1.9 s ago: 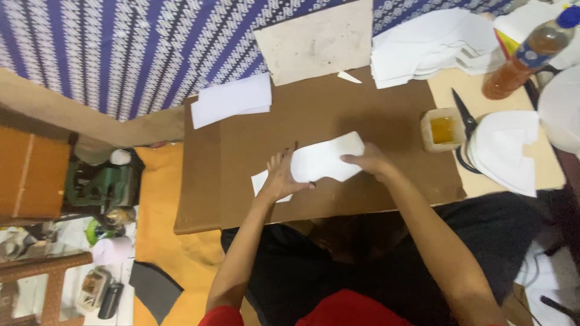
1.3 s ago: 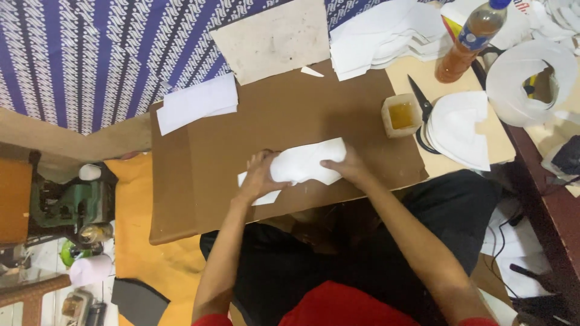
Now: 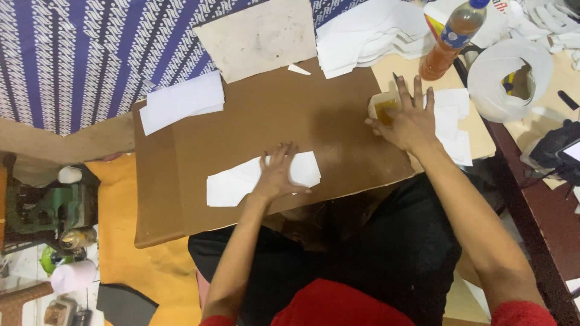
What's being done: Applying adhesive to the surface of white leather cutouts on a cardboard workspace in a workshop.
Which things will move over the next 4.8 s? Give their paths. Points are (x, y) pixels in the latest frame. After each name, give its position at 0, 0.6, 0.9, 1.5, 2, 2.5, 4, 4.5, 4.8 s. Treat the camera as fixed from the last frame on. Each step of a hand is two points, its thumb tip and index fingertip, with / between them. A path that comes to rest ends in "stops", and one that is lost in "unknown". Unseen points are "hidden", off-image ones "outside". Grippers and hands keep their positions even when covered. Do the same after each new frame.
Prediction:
white leather cutout: hidden (264, 174) (289, 165) (288, 167) (288, 167) (288, 167) (288, 163) (289, 132) (293, 164)
left hand: (312, 193)/(298, 148) (308, 162)/(305, 153) (338, 148)/(338, 146) (341, 174)/(338, 151) (340, 175)/(337, 151) (341, 175)/(338, 152) (321, 157)/(317, 142) (274, 101)/(268, 96) (262, 157)/(253, 160)
right hand: (366, 123)/(383, 113) (395, 127)/(395, 124) (396, 135)/(399, 131) (358, 165)/(356, 159) (357, 157)/(345, 153) (358, 157)/(350, 159) (371, 176)/(354, 175) (384, 159)/(380, 142) (385, 159)/(379, 144)

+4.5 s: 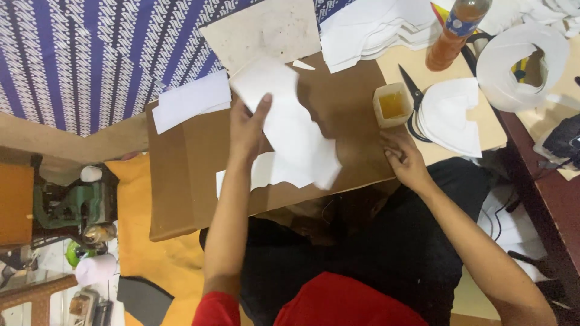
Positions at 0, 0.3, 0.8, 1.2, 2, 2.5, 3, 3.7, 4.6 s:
white leather cutout: (288, 125) (296, 159) (296, 164) (296, 164) (296, 164) (296, 164) (298, 162) (298, 161) (294, 159)
left hand: (270, 94)/(265, 90) (265, 151)/(256, 155) (335, 164)/(335, 154) (349, 168)/(345, 149) (347, 169)/(344, 148) (327, 165)/(338, 149) (265, 171)/(260, 166) (260, 164)/(261, 165) (273, 162)/(271, 166)
right hand: (386, 151)/(381, 134) (387, 151)/(381, 136) (362, 157)/(355, 147) (362, 157)/(356, 148) (362, 172)/(354, 163) (358, 183)/(354, 171) (362, 166)/(374, 161) (332, 164)/(346, 158) (293, 163)/(287, 140)

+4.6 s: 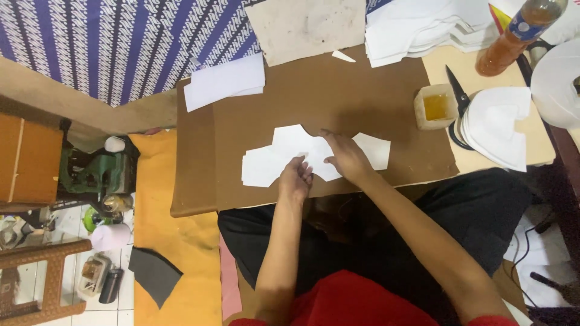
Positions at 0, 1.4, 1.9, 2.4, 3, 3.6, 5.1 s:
white leather cutout: (326, 155) (302, 111) (314, 87) stops
left hand: (306, 156)/(302, 160) (297, 115)/(301, 107) (295, 92)/(294, 97) (291, 102)/(291, 109) (319, 145)/(317, 147) (327, 167)/(328, 160) (376, 160)/(377, 141)
right hand: (326, 159)/(323, 135) (354, 96)/(361, 106) (342, 76)/(384, 66) (345, 82)/(382, 48) (362, 125)/(381, 102) (415, 114)/(424, 112) (447, 124)/(457, 123)

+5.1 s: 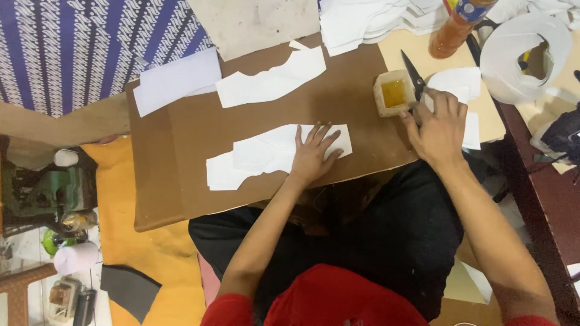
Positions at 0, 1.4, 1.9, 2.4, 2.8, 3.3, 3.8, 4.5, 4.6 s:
left hand: (341, 151)/(340, 132) (339, 149)/(339, 131) (327, 144)/(339, 131) (313, 136)/(315, 122) (312, 137)/(307, 127) (266, 113)/(251, 118) (277, 155)/(257, 167) (341, 147)/(338, 133) (342, 148)/(338, 133)
right hand: (403, 110)/(414, 108) (363, 151)/(351, 143) (365, 162)/(353, 154) (370, 151)/(370, 135) (376, 153)/(388, 140) (361, 157)/(372, 145) (340, 154)/(349, 139) (355, 140)/(346, 130) (355, 138)/(347, 129)

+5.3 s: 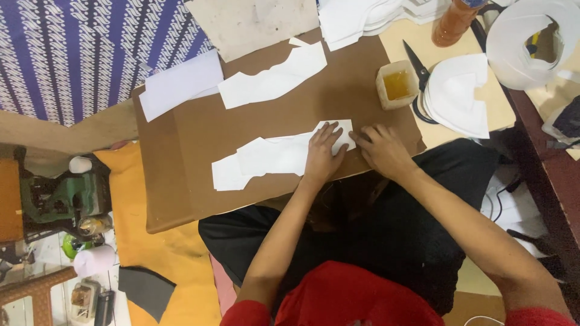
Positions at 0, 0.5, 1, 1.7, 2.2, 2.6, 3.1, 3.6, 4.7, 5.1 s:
white leather cutout: (294, 154) (294, 154) (295, 152) (295, 148) (293, 136) (279, 99) (269, 73) stops
left hand: (347, 145)/(343, 129) (340, 143)/(343, 129) (267, 177)/(266, 174) (277, 154)/(275, 161) (271, 148)/(268, 151) (249, 112)/(251, 115) (243, 91)/(244, 98) (242, 87)/(246, 99) (304, 154)/(290, 135) (305, 152)/(289, 139)
right hand: (362, 147)/(355, 138) (363, 162)/(358, 152) (339, 132)/(346, 115) (314, 160)/(317, 134) (331, 129)/(366, 114) (311, 92)/(351, 60) (300, 66)/(332, 29) (305, 70)/(330, 32) (384, 82)/(406, 60) (397, 96)/(401, 94)

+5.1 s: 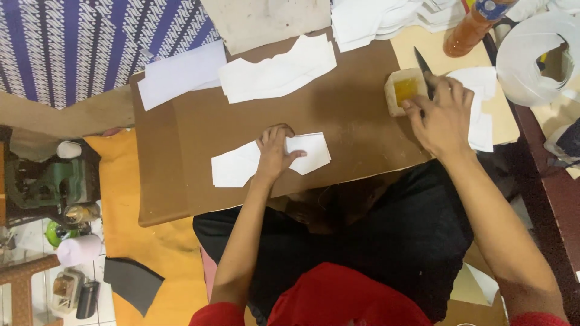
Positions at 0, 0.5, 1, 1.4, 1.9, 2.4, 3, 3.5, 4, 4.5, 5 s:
white leather cutout: (271, 157) (291, 150) (293, 148) (293, 148) (293, 148) (291, 149) (293, 150) (299, 128) (302, 151) stops
left hand: (308, 153)/(292, 138) (331, 136)/(327, 127) (347, 155)/(341, 136) (345, 154)/(340, 136) (346, 155)/(341, 136) (327, 143)/(339, 137) (326, 137)/(321, 127) (262, 107)/(248, 116) (264, 161)/(243, 169) (353, 149)/(351, 129) (349, 150)/(352, 129)
right hand: (407, 103)/(411, 101) (416, 110)/(423, 113) (357, 139)/(349, 129) (356, 138)/(349, 132) (360, 148)/(352, 140) (366, 161)/(357, 154) (368, 161)/(369, 140) (351, 143)/(383, 116) (346, 143)/(367, 105) (389, 97)/(399, 93) (413, 108)/(414, 108)

